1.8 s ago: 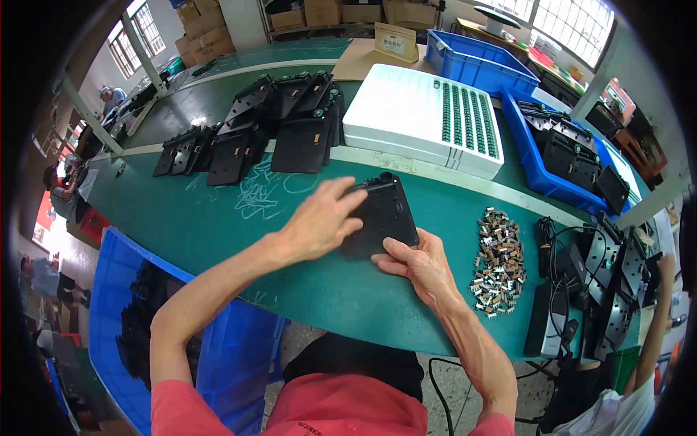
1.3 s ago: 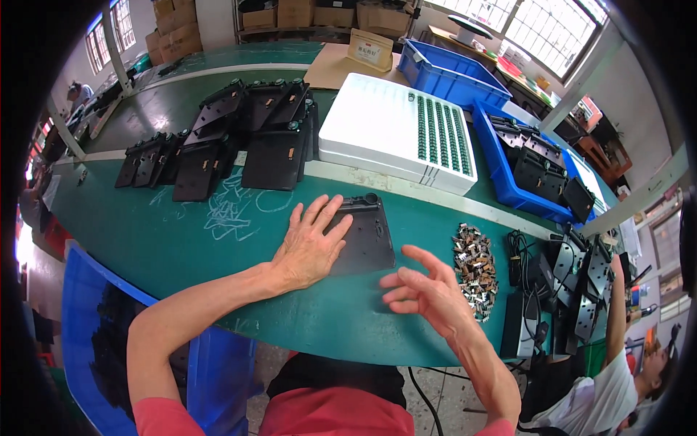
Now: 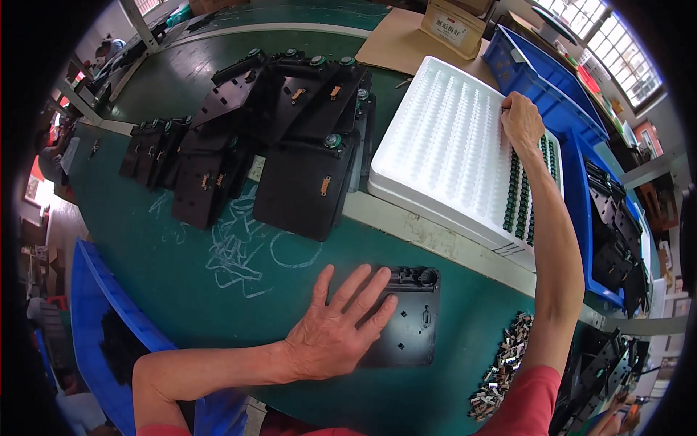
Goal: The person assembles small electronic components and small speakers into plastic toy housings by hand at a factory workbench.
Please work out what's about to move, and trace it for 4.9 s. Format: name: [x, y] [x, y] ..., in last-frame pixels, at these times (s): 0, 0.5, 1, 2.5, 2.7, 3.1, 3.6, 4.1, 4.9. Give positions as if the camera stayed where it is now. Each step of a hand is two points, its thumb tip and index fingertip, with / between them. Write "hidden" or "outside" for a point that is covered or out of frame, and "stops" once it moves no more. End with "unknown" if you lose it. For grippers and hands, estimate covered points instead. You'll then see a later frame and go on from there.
black plastic housing plate: [396, 316] [396, 316] [396, 316] [390, 327] [390, 327] [390, 328] [390, 330] [390, 331] [389, 336]
small round green speaker: hidden [514, 98] [456, 279] [432, 320] [432, 317] [429, 320] stops
left hand: [369, 335]/[386, 304] [364, 335]/[386, 308] [364, 329]/[389, 320] [360, 327]/[385, 321] unknown
right hand: [509, 106]/[506, 103] [515, 97]/[516, 92] [465, 273]/[463, 248] [428, 320]/[441, 304] [422, 315]/[440, 304] [435, 322]/[441, 306] stops

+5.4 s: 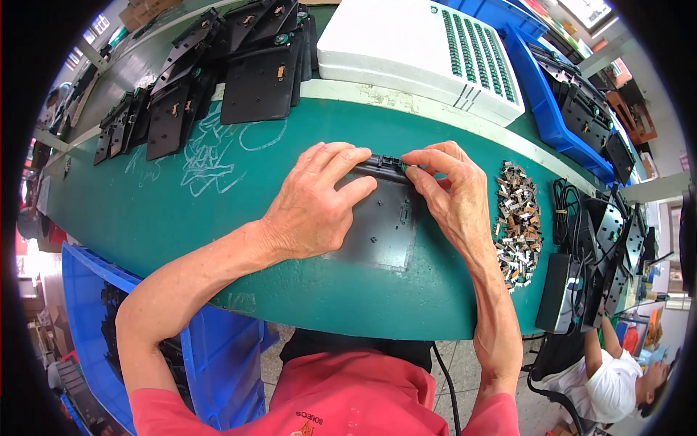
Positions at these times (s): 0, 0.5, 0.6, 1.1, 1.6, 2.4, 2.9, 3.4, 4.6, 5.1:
right hand: [412, 174]/[409, 161] [411, 172]/[408, 164] [411, 172]/[410, 161] [412, 173]/[412, 161] [433, 163]/[429, 152] [464, 157]/[460, 142] [498, 227]/[498, 218] [492, 226]/[490, 219] [444, 249]/[436, 234] [430, 239]/[431, 219]

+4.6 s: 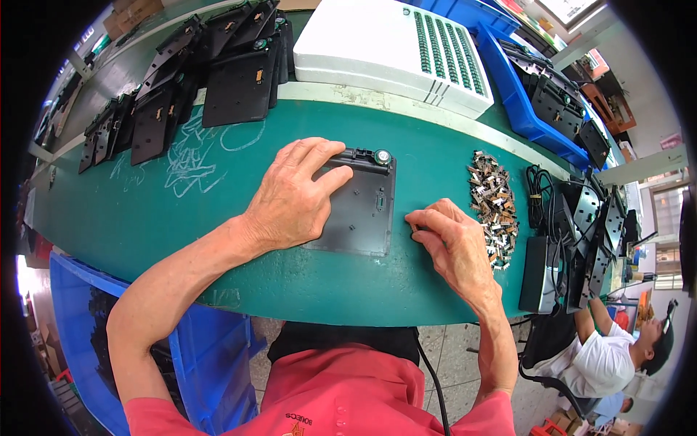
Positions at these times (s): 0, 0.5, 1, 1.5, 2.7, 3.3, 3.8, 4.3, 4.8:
black plastic housing plate: [353, 203] [353, 203] hidden hidden [351, 190] [359, 200] [359, 196] [375, 183] [584, 241]
small round green speaker: [382, 157] [382, 157] [382, 157] [382, 157] [377, 141] [389, 151] [386, 147] [399, 131] [615, 204]
small brown and metal slide switch: [412, 223] [405, 215] [388, 202] [385, 203] [382, 185] [391, 195] [391, 189] [403, 172] [608, 242]
right hand: [421, 237]/[412, 223] [407, 228]/[406, 209] [390, 213]/[391, 197] [388, 215]/[390, 197] [398, 210]/[400, 187] [392, 207]/[400, 178] [399, 208]/[407, 177] [424, 207]/[419, 177] [610, 279]/[612, 255]

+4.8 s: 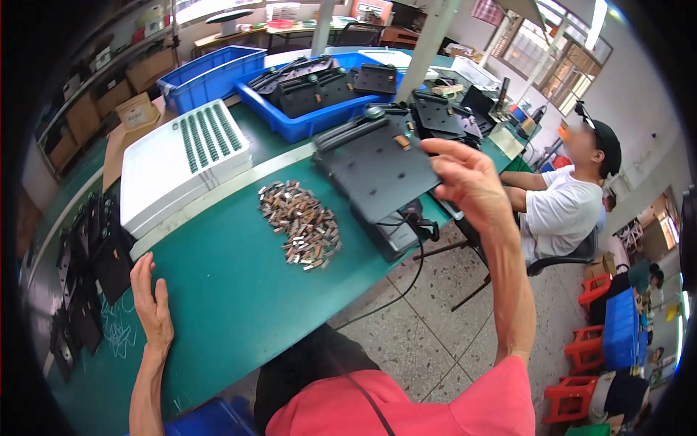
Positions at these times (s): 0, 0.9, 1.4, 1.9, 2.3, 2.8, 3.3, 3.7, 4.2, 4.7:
black plastic housing plate: [378, 166] [476, 122] [461, 117] [460, 118] hidden hidden hidden hidden hidden hidden
small brown and metal slide switch: [402, 142] [497, 123] [475, 116] [473, 118] hidden hidden hidden hidden hidden hidden
black plastic housing plate: hidden hidden hidden hidden hidden hidden outside outside outside [151, 349]
left hand: [156, 279]/[149, 256] [156, 292]/[149, 274] [160, 297]/[151, 279] [164, 298]/[156, 279] [173, 286]/[162, 264] [80, 360]/[59, 343] unknown
right hand: [433, 163]/[422, 144] [504, 136]/[505, 129] [481, 127]/[481, 122] [479, 135]/[477, 129] [448, 95]/[448, 84] [212, 297]/[203, 294] [218, 292]/[212, 291] [220, 290]/[214, 289] [218, 295]/[212, 295] [212, 315]/[193, 291]

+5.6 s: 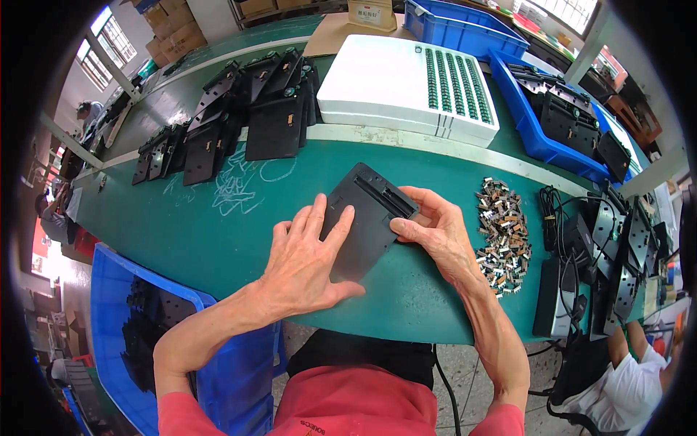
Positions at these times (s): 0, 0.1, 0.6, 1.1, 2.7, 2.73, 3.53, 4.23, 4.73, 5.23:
black plastic housing plate: [363, 221] [364, 216] [369, 190] [378, 217] [379, 225] stops
small round green speaker: [418, 50] [418, 50] [418, 50] [418, 50] hidden hidden [432, 51] [446, 68] [407, 196] [400, 212]
left hand: [352, 290]/[346, 207] [352, 284]/[346, 202] [335, 251]/[353, 191] [343, 227]/[356, 211] [357, 288]/[367, 245] [357, 288]/[367, 245] [358, 286]/[367, 245] [357, 283]/[365, 242] [352, 282]/[361, 243] [346, 282]/[359, 245]
right hand: [395, 223]/[396, 193] [396, 224]/[396, 188] [393, 237]/[404, 163] [407, 220]/[411, 188] [430, 53]/[423, 49] [430, 53]/[424, 50] [430, 50]/[431, 47] [444, 63]/[441, 66] [413, 191]/[409, 186] [403, 225]/[399, 206]

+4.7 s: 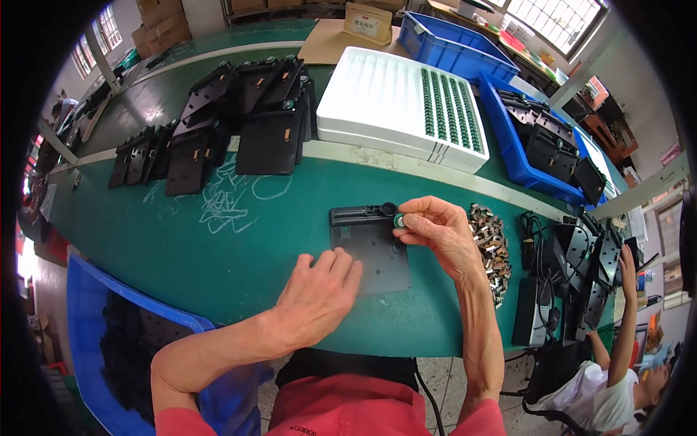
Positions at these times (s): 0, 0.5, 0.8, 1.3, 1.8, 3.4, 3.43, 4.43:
small round green speaker: [400, 220] [391, 234] [393, 237] [399, 231] [398, 214] [382, 208] stops
right hand: [406, 216]/[401, 210] [395, 247]/[390, 228] [396, 246]/[395, 230] [402, 240]/[403, 223] [400, 223]/[404, 209] [394, 212]/[387, 200] [395, 212]/[388, 200] [400, 204]/[406, 193]

